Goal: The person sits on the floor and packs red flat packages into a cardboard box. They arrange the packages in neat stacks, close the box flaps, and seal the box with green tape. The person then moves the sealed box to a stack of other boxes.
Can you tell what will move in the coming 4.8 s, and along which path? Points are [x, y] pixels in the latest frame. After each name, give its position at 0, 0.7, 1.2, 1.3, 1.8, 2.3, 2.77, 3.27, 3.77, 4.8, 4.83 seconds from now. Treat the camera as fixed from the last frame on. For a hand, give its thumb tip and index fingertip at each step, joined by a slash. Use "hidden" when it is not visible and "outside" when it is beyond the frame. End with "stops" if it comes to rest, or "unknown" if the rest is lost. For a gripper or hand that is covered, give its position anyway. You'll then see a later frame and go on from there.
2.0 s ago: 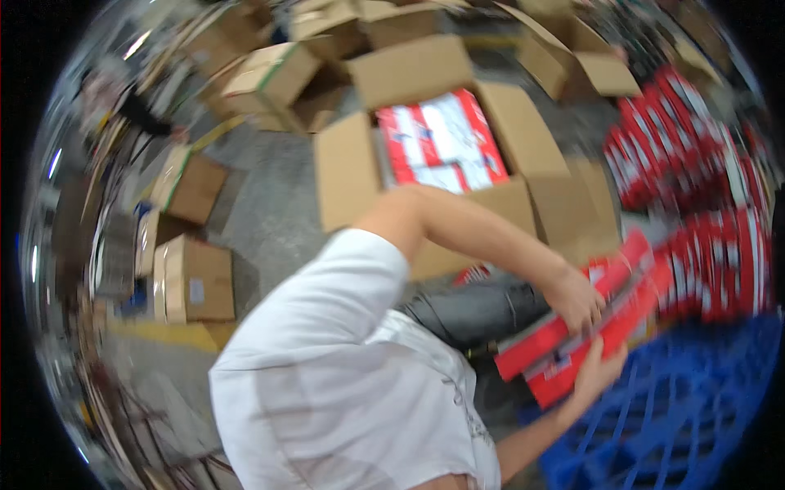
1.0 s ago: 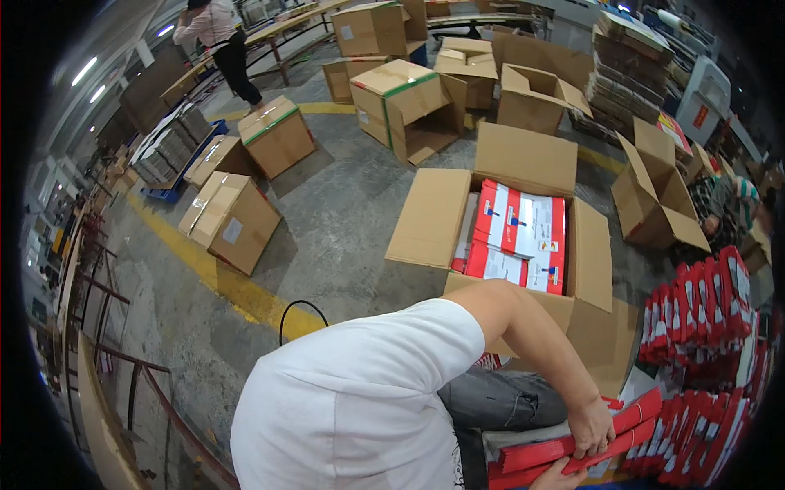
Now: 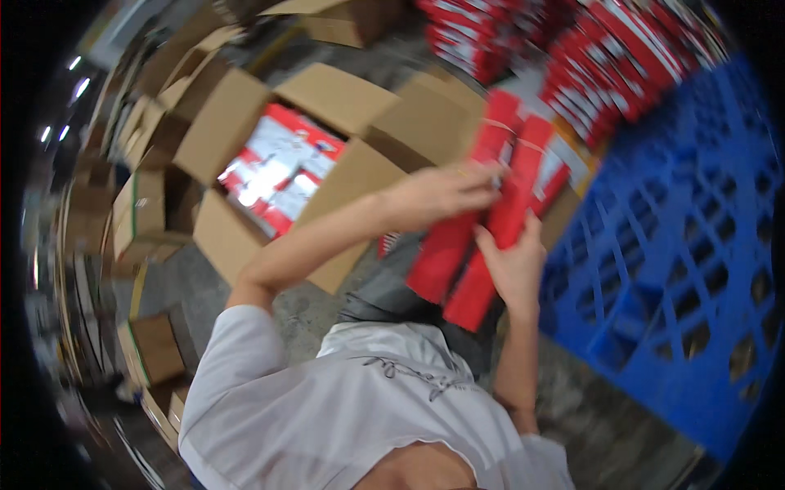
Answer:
banded bundle of red flat cartons: [464, 202] [437, 183] [445, 179] stops
banded bundle of red flat cartons: [503, 220] [466, 207] [479, 209] [479, 211] [486, 214] [488, 214] [490, 214] [494, 216] [496, 221] stops
left hand: [467, 209]/[491, 197] [448, 207]/[456, 160] [472, 270]/[500, 243] [470, 269]/[498, 241] [470, 267]/[502, 238] [470, 261]/[500, 229] [470, 261]/[494, 230] [474, 258]/[504, 227] [479, 256]/[504, 226] [473, 247]/[498, 222] [472, 247]/[498, 222]
right hand: [483, 229]/[512, 215] [486, 201]/[499, 186] [508, 213]/[525, 194] [515, 216]/[533, 195] [512, 213]/[526, 207] [526, 218]/[513, 186] [516, 203]/[539, 189] [530, 209]/[517, 182] [518, 204]/[534, 190] [507, 197]/[531, 189] [511, 198]/[532, 188]

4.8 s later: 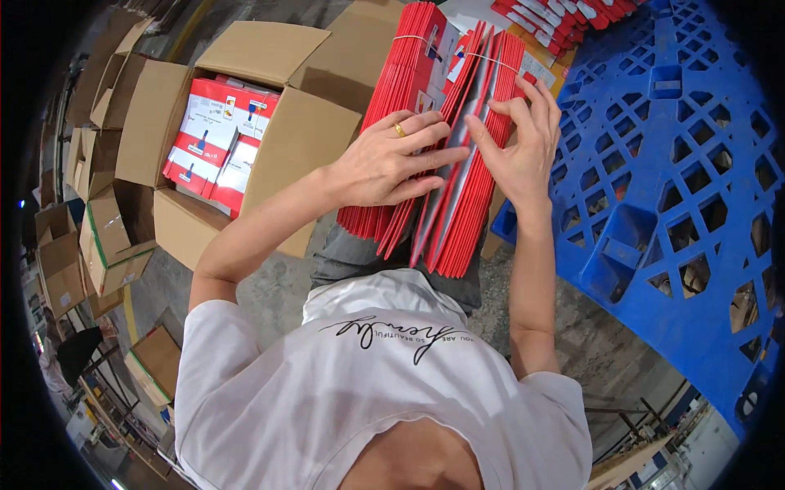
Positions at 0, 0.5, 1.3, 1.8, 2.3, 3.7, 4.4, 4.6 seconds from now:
banded bundle of red flat cartons: [396, 115] [396, 115] [395, 114] [408, 119] [425, 122] [437, 136] [436, 135] [444, 138]
banded bundle of red flat cartons: [464, 149] [471, 153] [483, 157] [473, 159] [483, 165] [486, 169] stops
left hand: [436, 182]/[463, 150] [434, 184]/[466, 154] [438, 192]/[464, 158] [412, 199]/[415, 160] [416, 202]/[434, 164] [425, 204]/[449, 160] [415, 193]/[438, 149] [422, 197]/[445, 153]
right hand: [474, 120]/[499, 106] [487, 122]/[479, 95] [493, 117]/[498, 91] [432, 107]/[454, 76] [486, 121]/[471, 85] [461, 116]/[484, 99] [482, 119]/[486, 95] [460, 113]/[483, 94]

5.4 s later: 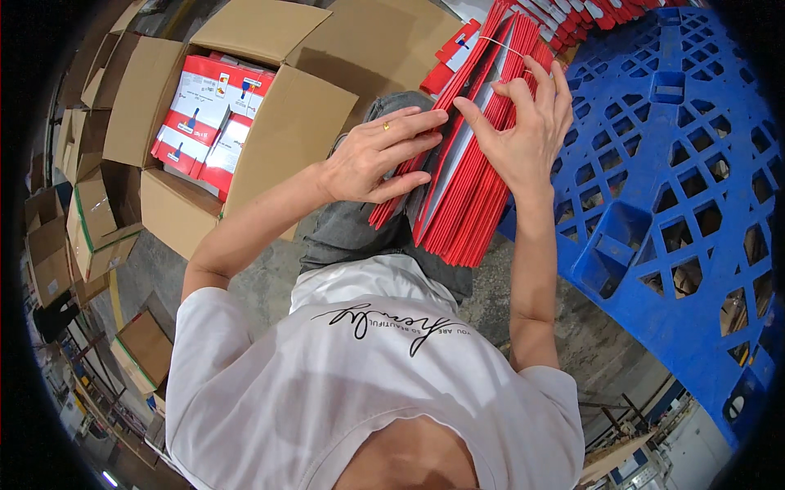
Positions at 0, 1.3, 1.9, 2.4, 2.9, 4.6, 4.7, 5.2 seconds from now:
banded bundle of red flat cartons: [456, 129] [456, 136] [416, 108] [398, 107] [355, 120] [338, 4] [278, 60] [198, 115]
banded bundle of red flat cartons: [488, 162] [486, 159] [455, 137] [456, 144] [533, 107] outside outside [189, 30]
left hand: [421, 176]/[442, 135] [424, 181]/[449, 142] [443, 164]/[414, 71] [406, 131]/[371, 68] [329, 118]/[330, 96] [173, 139]/[135, 116] [168, 169]/[142, 174] [227, 144]/[218, 135]
right hand: [466, 102]/[498, 92] [474, 101]/[496, 91] [526, 135]/[488, 97] [467, 134]/[433, 118] [603, 84]/[602, 45] outside outside [171, 50]/[156, 54]

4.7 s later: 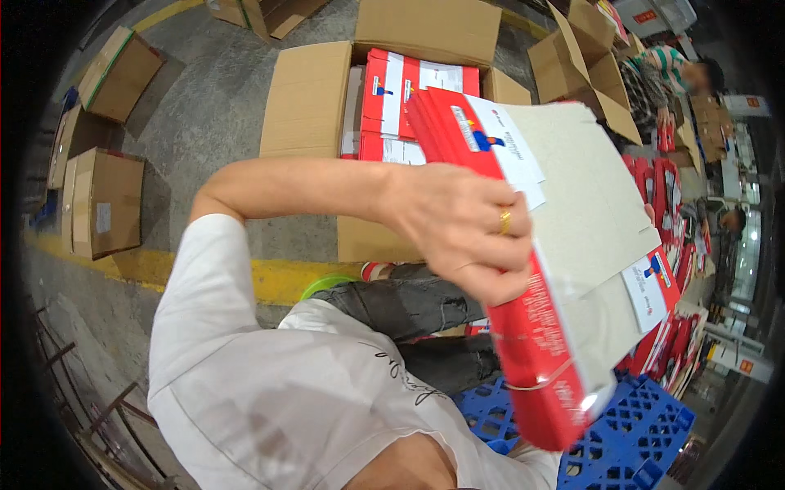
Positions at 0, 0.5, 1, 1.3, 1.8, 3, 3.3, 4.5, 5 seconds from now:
banded bundle of red flat cartons: [527, 245] [435, 125] [396, 121] [396, 121] [406, 126] [414, 109] stops
banded bundle of red flat cartons: [644, 288] [532, 117] [452, 93] [466, 92] [459, 87] hidden hidden hidden hidden
banded bundle of red flat cartons: [519, 301] [519, 301] [519, 301] [519, 301] [519, 301] [512, 297] [505, 294] [587, 267] [601, 331]
banded bundle of red flat cartons: hidden hidden hidden hidden [506, 259] [472, 295] [466, 294] [584, 351] [566, 386]
left hand: [497, 258]/[513, 259] [420, 180]/[432, 173] [408, 176]/[413, 168] [415, 192]/[418, 170] [387, 87]/[396, 60] [503, 260]/[511, 242] [489, 266]/[495, 250] [568, 268]/[579, 252] [572, 324]/[593, 309]
right hand: [612, 268]/[614, 254] [503, 86]/[495, 59] [431, 78]/[418, 58] [430, 81]/[424, 56] [402, 170]/[434, 138] [485, 325]/[482, 334] [492, 316]/[485, 321] [558, 389]/[567, 397] [586, 385]/[583, 380]

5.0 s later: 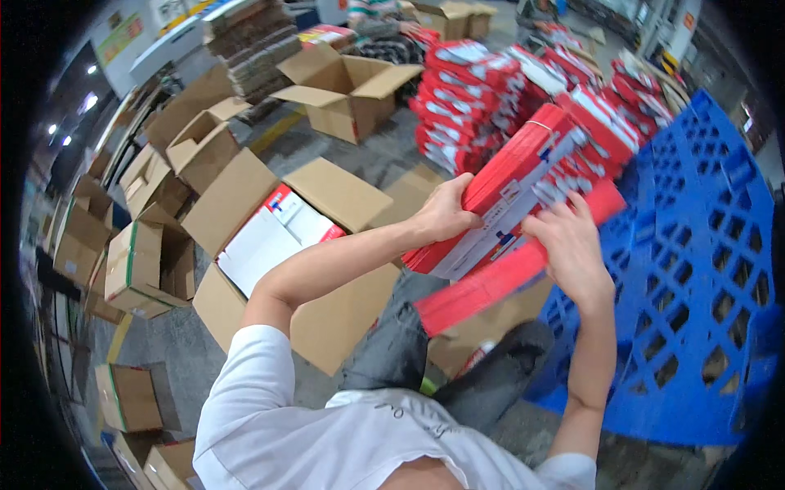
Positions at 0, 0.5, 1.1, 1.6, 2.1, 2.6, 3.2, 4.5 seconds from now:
banded bundle of red flat cartons: [497, 194] [464, 282] [467, 281] [468, 279] [457, 271] stops
banded bundle of red flat cartons: [521, 263] [475, 315] [489, 304] [489, 300] [479, 292] [475, 291] [483, 293] [488, 294]
left hand: [478, 223]/[481, 192] [457, 304]/[454, 282] [472, 304]/[454, 285] [482, 330]/[504, 303] [469, 338]/[497, 317] [464, 335]/[494, 316] [469, 331]/[486, 312] [462, 324]/[489, 302]
right hand: [542, 237]/[535, 238] [499, 287]/[492, 284] [497, 278]/[499, 268] [516, 283]/[514, 273] [509, 282]/[519, 271] [501, 278]/[510, 281] [508, 280]/[513, 276] [501, 277]/[517, 267]

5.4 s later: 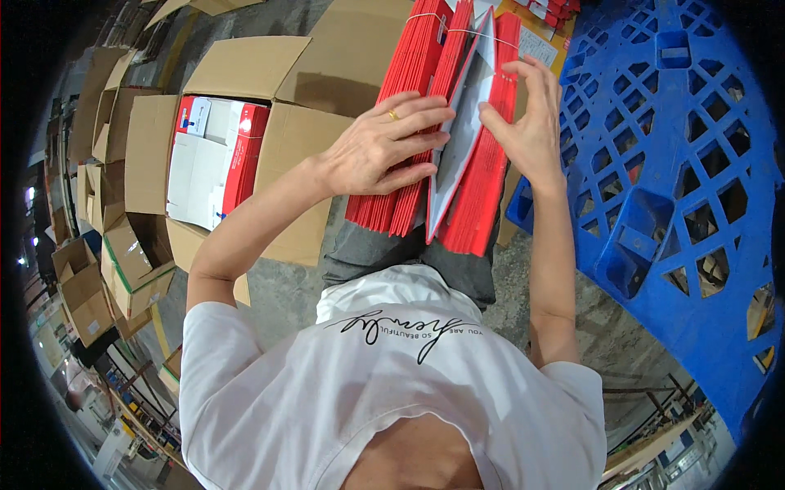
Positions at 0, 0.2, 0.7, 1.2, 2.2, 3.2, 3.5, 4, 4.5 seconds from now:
banded bundle of red flat cartons: [402, 100] [404, 99] [406, 101] [408, 106] [419, 108] [424, 115] [427, 113] [436, 110] [446, 121]
banded bundle of red flat cartons: [466, 125] [471, 127] [473, 130] [480, 135] [490, 142] [490, 140] [492, 142] [496, 141] [502, 143]
left hand: [428, 171]/[454, 135] [432, 170]/[460, 137] [438, 173]/[467, 136] [440, 168]/[464, 128] [447, 174]/[465, 142] [427, 171]/[455, 139] [429, 167]/[451, 140] [428, 161]/[451, 138] [432, 175]/[462, 141]
right hand: [486, 104]/[495, 69] [491, 107]/[475, 71] [458, 99]/[497, 83] [488, 103]/[464, 70] [489, 104]/[477, 77] [467, 104]/[490, 67] [475, 105]/[496, 65] [490, 107]/[465, 87] [464, 103]/[498, 100]

